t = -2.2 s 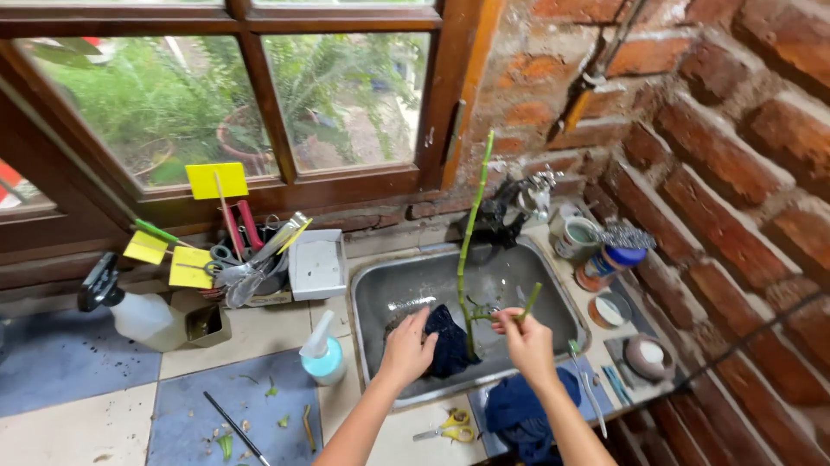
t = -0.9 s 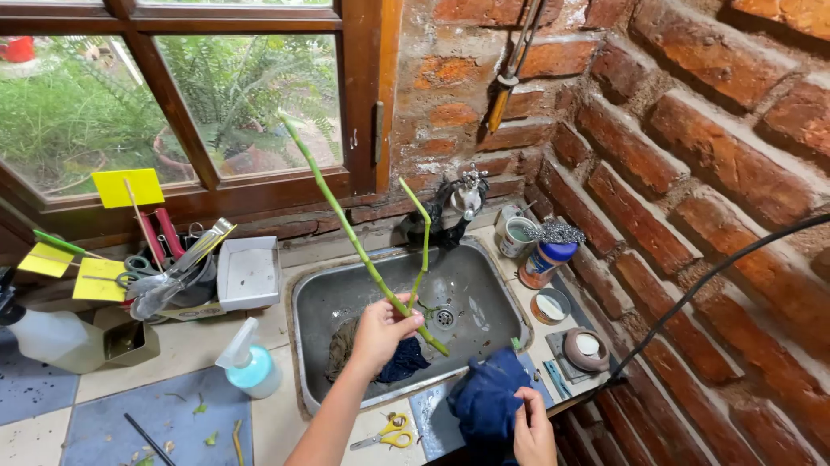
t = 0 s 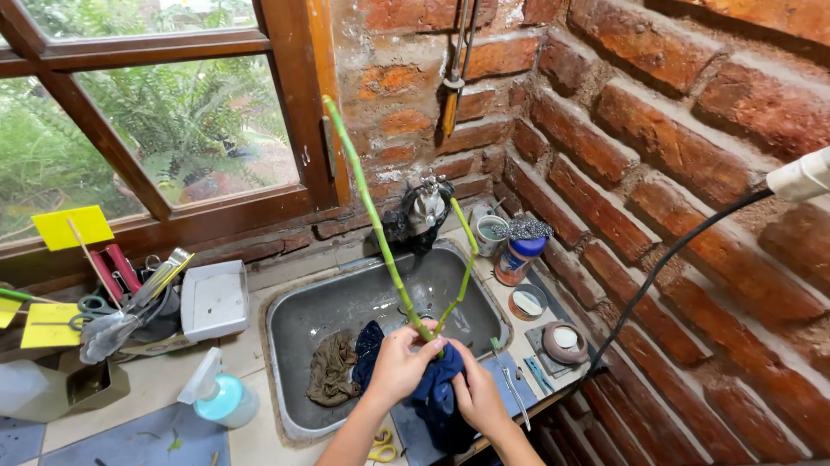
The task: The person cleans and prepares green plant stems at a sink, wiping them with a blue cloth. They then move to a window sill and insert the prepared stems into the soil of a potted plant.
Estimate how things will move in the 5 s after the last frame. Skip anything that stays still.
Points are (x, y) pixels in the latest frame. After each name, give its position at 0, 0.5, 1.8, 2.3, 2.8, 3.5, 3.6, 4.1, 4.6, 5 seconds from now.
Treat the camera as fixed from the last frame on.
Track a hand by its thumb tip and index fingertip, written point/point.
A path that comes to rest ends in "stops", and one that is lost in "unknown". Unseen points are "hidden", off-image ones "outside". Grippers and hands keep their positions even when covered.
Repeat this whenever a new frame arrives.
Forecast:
forked green plant stem: (385, 252) (334, 262) (413, 249) (416, 278) (381, 303) (378, 311) (377, 310) (324, 281) (478, 242) (480, 230)
large blue cloth: (441, 395) (453, 379) (427, 337) (441, 331) (433, 337) (418, 339) (420, 333) (504, 308) (420, 345) (426, 327)
left hand: (442, 340)/(444, 332) (399, 330)/(401, 325) (408, 346)/(405, 318) (405, 351)/(407, 350) (368, 371)/(374, 368) (364, 381)/(368, 386) (360, 385)/(366, 390) (353, 380)/(349, 349) (410, 366)/(392, 329) (409, 357)/(399, 323)
right hand: (453, 368)/(446, 340) (476, 365)/(478, 334) (434, 317)/(440, 297) (465, 297)/(466, 288) (464, 309)/(455, 307) (447, 305)/(445, 303) (449, 296)/(444, 283) (485, 315)/(487, 284) (435, 338)/(442, 309) (432, 321)/(444, 294)

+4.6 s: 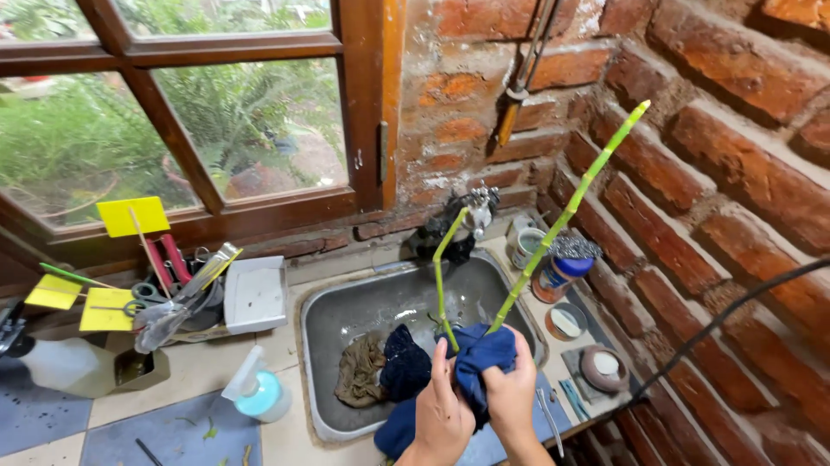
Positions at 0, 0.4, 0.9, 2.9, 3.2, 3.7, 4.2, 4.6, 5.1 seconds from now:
forked green plant stem: (534, 263) (541, 253) (481, 341) (420, 309) (511, 293) (508, 333) (435, 295) (584, 207) (619, 217)
large blue cloth: (473, 369) (480, 351) (499, 306) (600, 275) (509, 325) (550, 279) (634, 254) (542, 322) (549, 336)
left hand: (454, 384)/(439, 346) (456, 377)/(450, 341) (418, 414)/(416, 384) (373, 438)/(344, 409) (453, 390)/(439, 367) (438, 436)/(423, 406) (396, 402)/(367, 376) (510, 332)/(483, 264) (545, 319)/(553, 286)
right hand: (483, 359)/(491, 329) (481, 342)/(494, 313) (537, 258)/(543, 247) (596, 253)/(608, 246) (514, 306)/(533, 271) (580, 225)/(589, 209) (696, 215)/(696, 209) (526, 307)/(562, 274) (532, 328)/(562, 290)

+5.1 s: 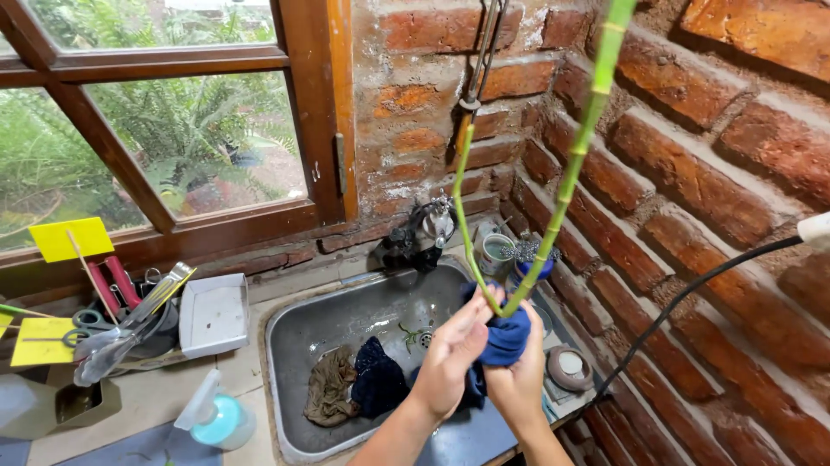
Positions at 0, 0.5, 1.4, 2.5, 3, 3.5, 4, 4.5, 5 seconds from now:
forked green plant stem: (555, 223) (550, 214) (420, 216) (449, 213) (398, 229) (380, 233) (348, 236) (353, 249) (411, 290)
large blue cloth: (499, 340) (495, 348) (439, 399) (471, 366) (433, 410) (475, 398) (469, 419) (447, 387) (504, 368)
left hand: (488, 325)/(499, 291) (492, 392)/(462, 334) (457, 351)/(471, 281) (491, 373)/(451, 286) (409, 261)/(462, 261) (407, 252)/(433, 231) (382, 261)/(410, 235) (394, 283)/(407, 236) (418, 297)/(475, 326)
right hand: (483, 334)/(510, 295) (490, 334)/(494, 323) (437, 359)/(438, 344) (475, 362)/(473, 328) (438, 385)/(436, 374) (486, 397)/(496, 342) (466, 416)/(496, 384) (439, 442)/(424, 398) (511, 320)/(503, 302)

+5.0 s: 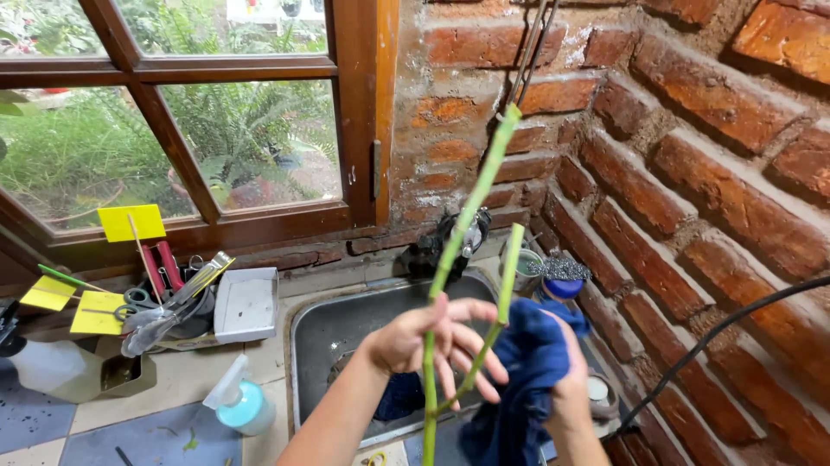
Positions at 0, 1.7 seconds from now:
forked green plant stem: (437, 287) (465, 349)
large blue cloth: (525, 375) (541, 306)
left hand: (444, 295)/(499, 329) (392, 452)/(402, 463)
right hand: (536, 328)/(529, 309) (578, 268)/(570, 258)

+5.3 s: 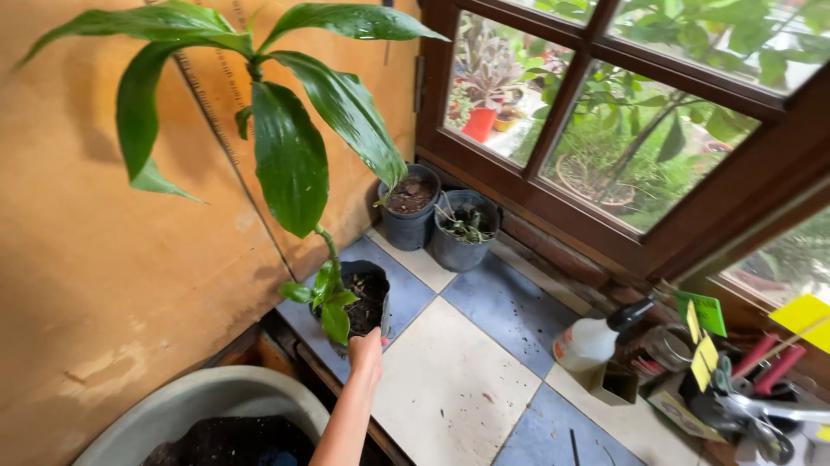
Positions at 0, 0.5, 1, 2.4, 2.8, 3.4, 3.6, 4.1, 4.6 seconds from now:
forked green plant stem: hidden hidden outside outside (400, 404) (690, 464) outside outside outside
tall leafy plant in black pot: (348, 291) (461, 339) (475, 356) stops
large yellow price sign on a stick: (804, 320) (804, 320) (804, 320) (808, 318) (787, 362) outside outside outside hidden
left hand: (378, 331)/(386, 340) (452, 392)/(450, 405) (437, 355)/(430, 359) outside outside (502, 461)/outside (459, 432)/(469, 428) outside/(465, 429) outside

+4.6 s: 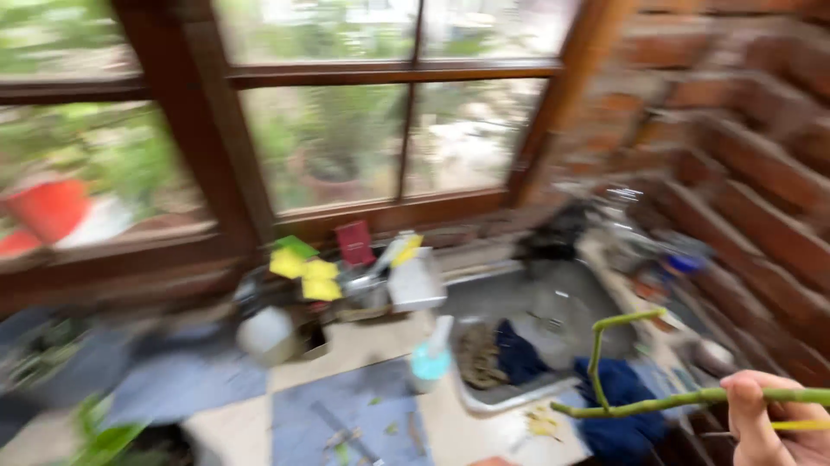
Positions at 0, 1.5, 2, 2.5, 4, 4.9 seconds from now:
forked green plant stem: (707, 396) (790, 447) (558, 323) outside (120, 395) (117, 385)
large yellow price sign on a stick: (798, 425) outside (561, 337) (307, 408) (336, 369) (193, 393)
left hand: (535, 442)/(522, 436) outside unknown
right hand: (743, 381)/(729, 384) (801, 431)/(804, 456) (506, 345)/(489, 353) (325, 438)/(327, 459) (323, 409)/(315, 422) (177, 434)/(174, 443)

